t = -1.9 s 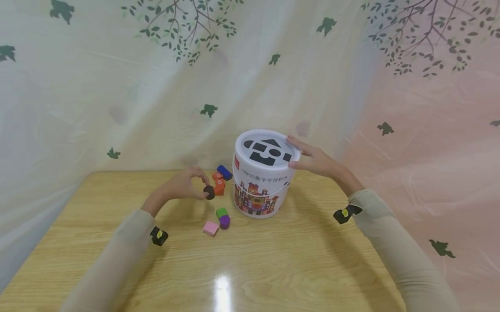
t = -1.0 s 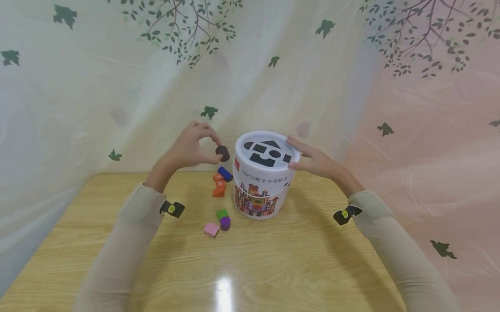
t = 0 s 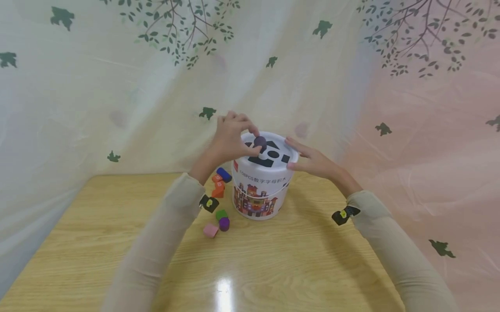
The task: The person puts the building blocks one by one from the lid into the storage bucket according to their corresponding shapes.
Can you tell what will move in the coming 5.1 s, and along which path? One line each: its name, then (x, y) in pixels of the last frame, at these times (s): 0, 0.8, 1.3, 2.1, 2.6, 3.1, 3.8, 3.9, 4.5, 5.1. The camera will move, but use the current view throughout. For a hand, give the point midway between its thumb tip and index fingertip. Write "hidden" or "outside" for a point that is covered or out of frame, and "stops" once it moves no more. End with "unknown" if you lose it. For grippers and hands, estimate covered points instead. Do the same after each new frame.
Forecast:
dark brown cylinder block: (260, 144) (270, 147) (273, 150) hidden hidden hidden hidden hidden hidden hidden
left hand: (260, 142) (270, 145) (273, 149) (272, 149) (261, 151) (237, 153) (226, 195) (227, 200) (227, 221) (223, 223)

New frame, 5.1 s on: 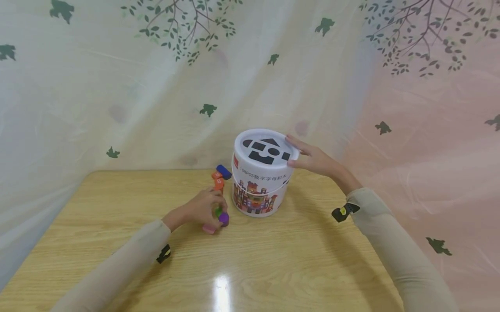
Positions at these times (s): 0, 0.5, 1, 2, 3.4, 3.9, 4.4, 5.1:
purple cylinder block: (223, 219) (225, 218) (225, 208) (223, 165) (270, 143) (272, 144) (274, 146) hidden
left hand: (223, 220) (226, 219) (223, 208) (221, 167) (270, 142) (272, 144) (272, 145) (275, 145)

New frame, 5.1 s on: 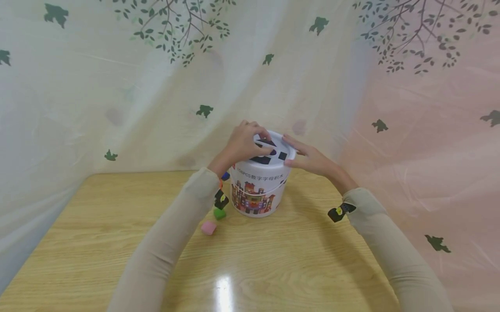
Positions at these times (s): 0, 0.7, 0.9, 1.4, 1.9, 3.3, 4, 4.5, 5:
left hand: (272, 145) (269, 144) (262, 144) (231, 144) (214, 164) (220, 184) (222, 192) (220, 197) (218, 198)

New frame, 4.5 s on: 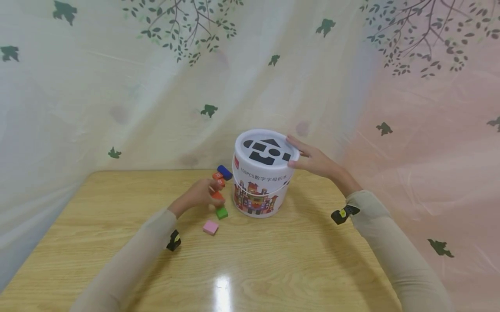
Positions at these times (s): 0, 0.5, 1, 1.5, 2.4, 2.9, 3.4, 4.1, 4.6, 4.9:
orange triangular block: (218, 198) (216, 198) (211, 185) (205, 157) (259, 130) (270, 134) (268, 136) (273, 140) hidden hidden
left hand: (223, 197) (221, 198) (214, 187) (209, 159) (262, 129) (273, 133) (270, 136) (265, 137) stops

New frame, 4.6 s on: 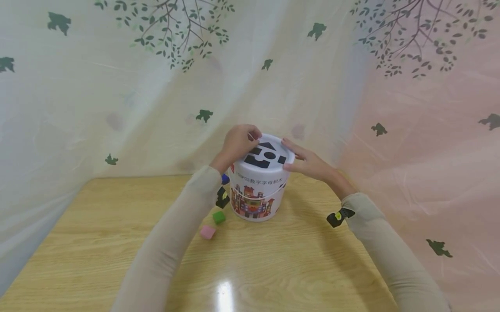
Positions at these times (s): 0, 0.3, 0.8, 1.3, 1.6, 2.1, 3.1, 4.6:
left hand: (260, 139) (259, 138) (249, 136) (228, 141) (217, 155) (216, 176) (216, 187) (214, 195)

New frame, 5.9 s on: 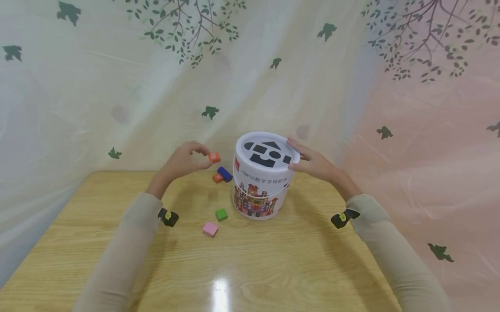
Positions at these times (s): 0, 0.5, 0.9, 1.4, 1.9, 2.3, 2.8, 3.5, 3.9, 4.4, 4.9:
orange cube with white letter: (214, 158) (235, 139) (253, 141) (258, 142) (259, 146) (261, 148) hidden hidden hidden hidden hidden
left hand: (212, 160) (233, 142) (250, 143) (255, 143) (256, 145) (257, 146) (258, 146) (255, 141) (244, 137) (230, 152) (229, 172)

